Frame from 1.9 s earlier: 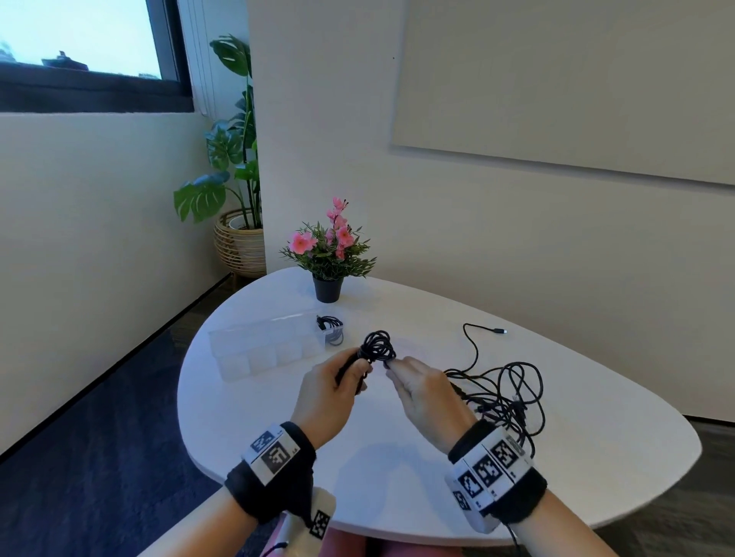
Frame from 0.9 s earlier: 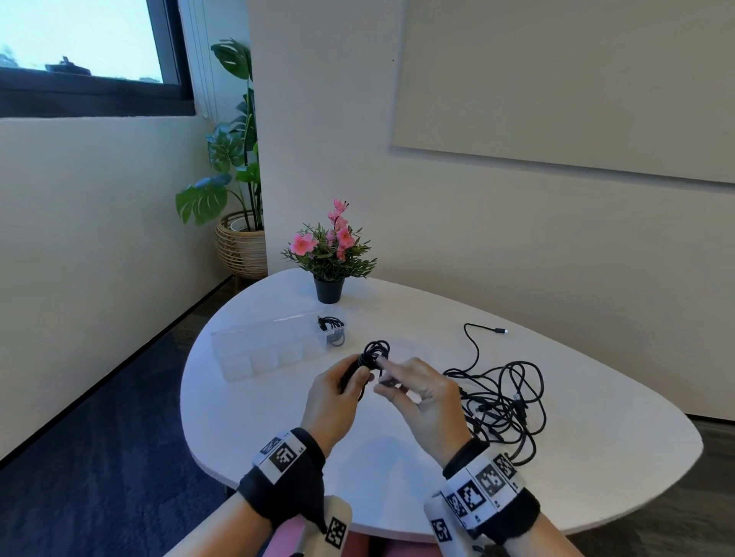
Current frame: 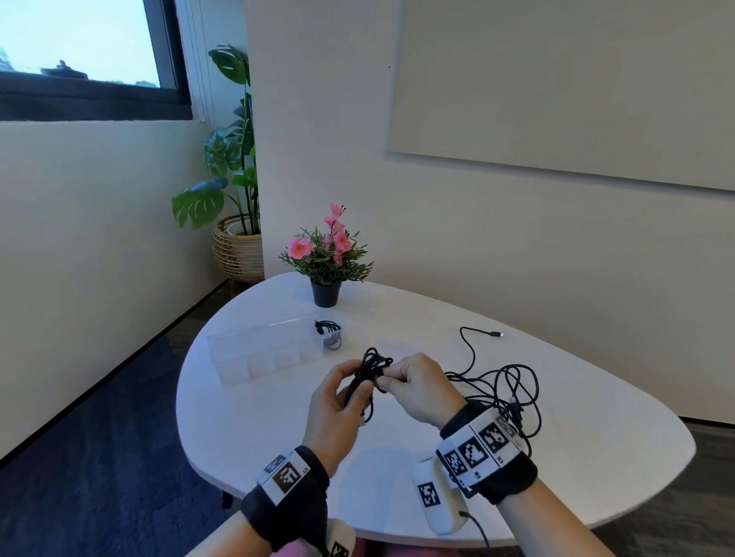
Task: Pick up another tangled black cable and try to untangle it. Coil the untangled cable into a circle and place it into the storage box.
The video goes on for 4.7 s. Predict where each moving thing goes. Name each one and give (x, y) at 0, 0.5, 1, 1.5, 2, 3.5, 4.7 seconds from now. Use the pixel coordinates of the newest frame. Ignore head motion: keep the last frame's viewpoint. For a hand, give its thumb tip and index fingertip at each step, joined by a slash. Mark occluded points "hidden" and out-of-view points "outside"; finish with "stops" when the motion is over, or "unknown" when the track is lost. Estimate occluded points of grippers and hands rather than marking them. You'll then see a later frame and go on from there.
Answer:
thin black cable bundle: (370, 370) (374, 364) (376, 356) (385, 369) (388, 387) (376, 379) (304, 307)
left hand: (368, 381)/(368, 363) (372, 377)/(373, 355) (369, 369)/(373, 346) (374, 383)/(383, 360) (373, 390)/(383, 383) (362, 390)/(374, 367) (276, 416)/(271, 381)
right hand: (379, 375)/(379, 389) (374, 361)/(381, 369) (381, 374)/(383, 363) (393, 370)/(418, 348) (406, 375)/(397, 365) (374, 363)/(375, 371) (301, 319)/(304, 300)

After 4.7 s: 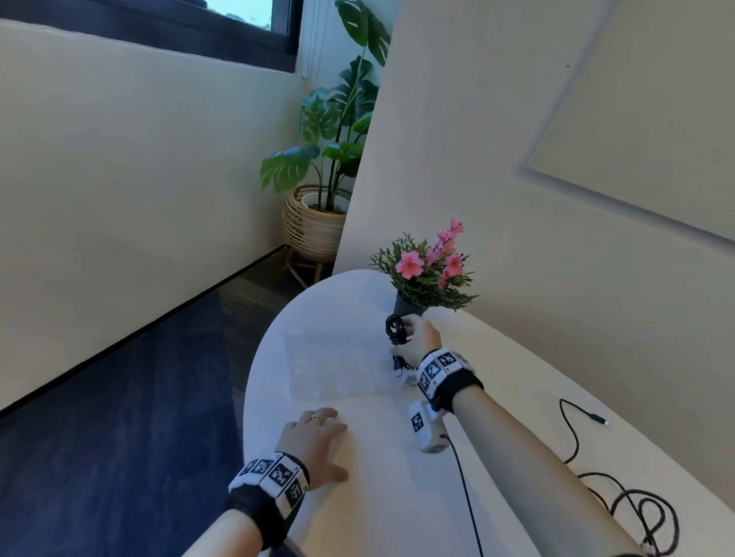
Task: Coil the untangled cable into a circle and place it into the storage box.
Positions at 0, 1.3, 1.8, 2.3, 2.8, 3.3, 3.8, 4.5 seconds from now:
thin black cable bundle: (397, 336) (407, 386) (414, 413) (411, 408) (424, 418) (413, 416) (413, 431) hidden
left hand: (350, 466)/(347, 415) (315, 440)/(306, 414) (317, 453)/(309, 427) stops
right hand: (392, 350)/(398, 326) (411, 372)/(411, 380) (414, 406)/(423, 407) (406, 407)/(411, 391) (427, 387)/(423, 390) (407, 426)/(415, 394) (416, 422)/(418, 427) (420, 419)/(416, 430)

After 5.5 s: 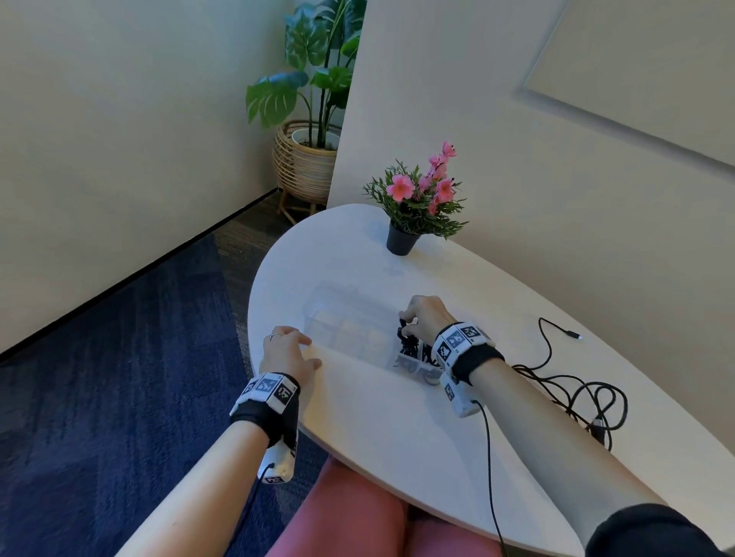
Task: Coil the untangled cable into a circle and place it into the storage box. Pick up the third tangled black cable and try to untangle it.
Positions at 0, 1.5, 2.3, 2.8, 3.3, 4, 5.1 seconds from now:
thin black cable bundle: (408, 340) (442, 367) stops
thick black cable: (595, 409) (555, 417) (518, 390) (475, 353) (515, 354) (572, 326) (564, 388)
thin loose black cable: (551, 381) (583, 410) (690, 495) (646, 461) outside stops
left hand: (317, 357)/(309, 343) (350, 389)/(343, 373) (487, 357)/(492, 346) (409, 295)/(420, 279) (535, 318)/(534, 271) (470, 344)/(425, 265) (518, 384)/(522, 356)
right hand: (407, 332)/(417, 326) (541, 415)/(560, 430) (551, 373)/(549, 358) (615, 408)/(619, 384) (488, 399)/(508, 340) (685, 357)/(664, 350) (602, 371)/(609, 349)

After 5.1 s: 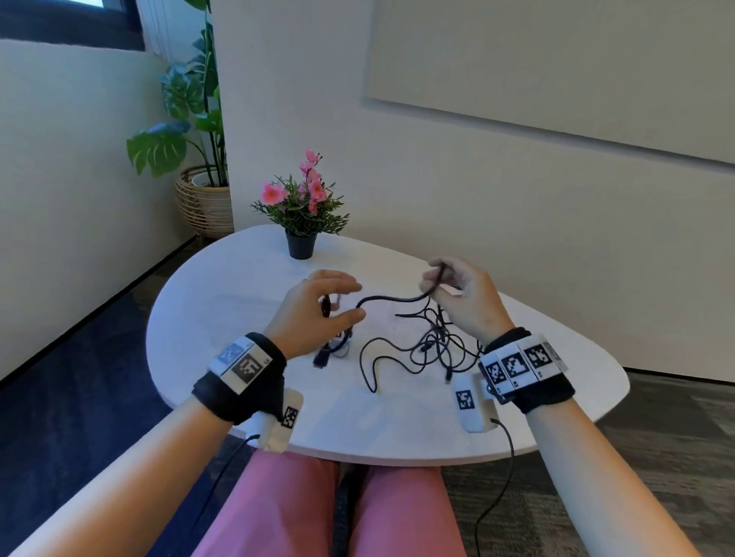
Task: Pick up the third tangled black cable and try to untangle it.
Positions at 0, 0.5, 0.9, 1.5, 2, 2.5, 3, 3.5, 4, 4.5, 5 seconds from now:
thick black cable: (385, 299) (350, 315) (366, 289) (382, 295) (393, 281) (366, 316) (351, 318) (344, 314) (374, 283) (334, 312) (305, 296)
left hand: (360, 310)/(361, 289) (343, 291)/(361, 268) (329, 278)/(328, 259) (345, 314)/(348, 339) (291, 324)/(294, 330) (342, 370)/(341, 366) (316, 282)/(329, 295) (327, 274)/(336, 303) (302, 321)/(278, 340) (238, 294)/(248, 312) (203, 238)/(229, 244)
right hand: (423, 284)/(425, 266) (392, 312)/(397, 284) (392, 304)/(381, 312) (432, 264)/(421, 280) (499, 250)/(484, 263) (421, 251)/(402, 261) (403, 316)/(403, 330) (360, 317)/(348, 329) (464, 274)/(453, 287) (431, 295)/(430, 298) (380, 364)/(383, 375)

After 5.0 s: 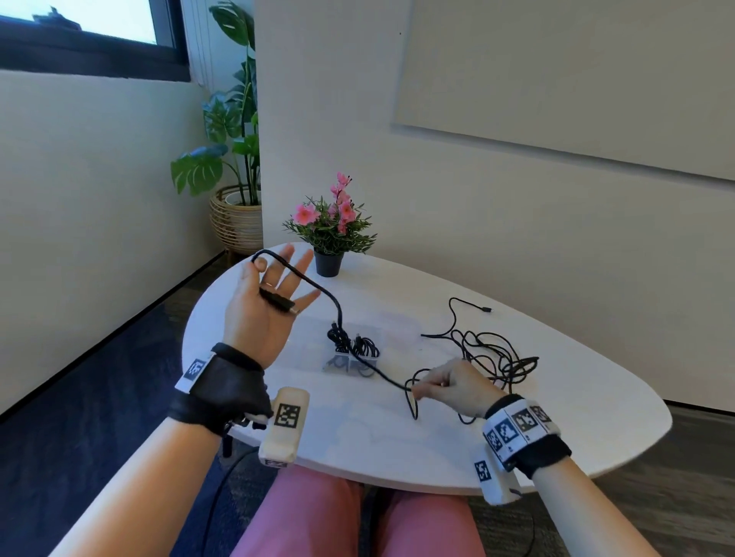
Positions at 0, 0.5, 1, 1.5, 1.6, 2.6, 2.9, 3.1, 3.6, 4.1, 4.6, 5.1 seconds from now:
thick black cable: (340, 316) (383, 341) (378, 300) (332, 315) (324, 321) (369, 346) (347, 324) (345, 326) (372, 340) (365, 331) (324, 318) (376, 366)
left hand: (248, 258)/(274, 265) (327, 305)/(313, 310) (358, 313)/(360, 336) (314, 280)/(333, 286) (301, 278)/(320, 284) (392, 354)/(379, 363) (348, 301)/(374, 296) (338, 293)/(360, 299) (383, 330)/(374, 333) (386, 328)/(388, 338) (321, 284)/(327, 297) (389, 336)/(383, 369)
right hand: (410, 386)/(413, 397) (445, 334)/(443, 335) (463, 298)/(463, 303) (369, 363)/(357, 380) (359, 374)/(347, 388) (401, 333)/(415, 341) (389, 351)/(387, 377) (364, 378)/(363, 389) (405, 342)/(410, 342) (401, 330)/(398, 338) (371, 390)/(381, 408) (389, 360)/(389, 366)

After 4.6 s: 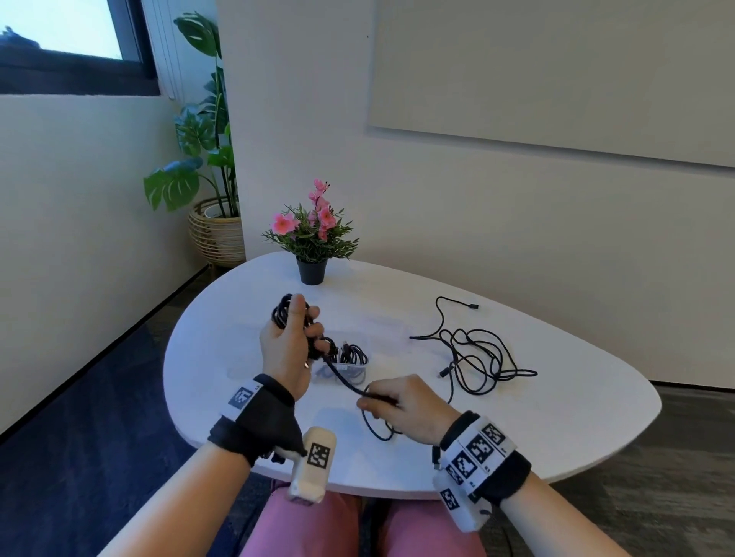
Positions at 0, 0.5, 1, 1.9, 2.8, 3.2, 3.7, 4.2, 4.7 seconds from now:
thick black cable: (304, 330) (361, 374) (359, 380) (347, 355) (333, 364) (327, 349) (327, 360) (348, 365) (369, 357)
left hand: (299, 295)/(306, 307) (372, 343)/(369, 377) (383, 385)/(375, 395) (339, 325)/(350, 352) (321, 345)/(340, 357) (313, 325)/(323, 337) (324, 333)/(338, 339) (353, 347)/(355, 354) (382, 338)/(386, 345)
right hand: (357, 399)/(370, 417) (373, 368)/(374, 373) (389, 353)/(382, 353) (371, 366)/(372, 371) (378, 369)/(362, 359) (362, 353)/(364, 351) (343, 359)/(350, 367) (360, 371)/(357, 375) (385, 349)/(404, 341)

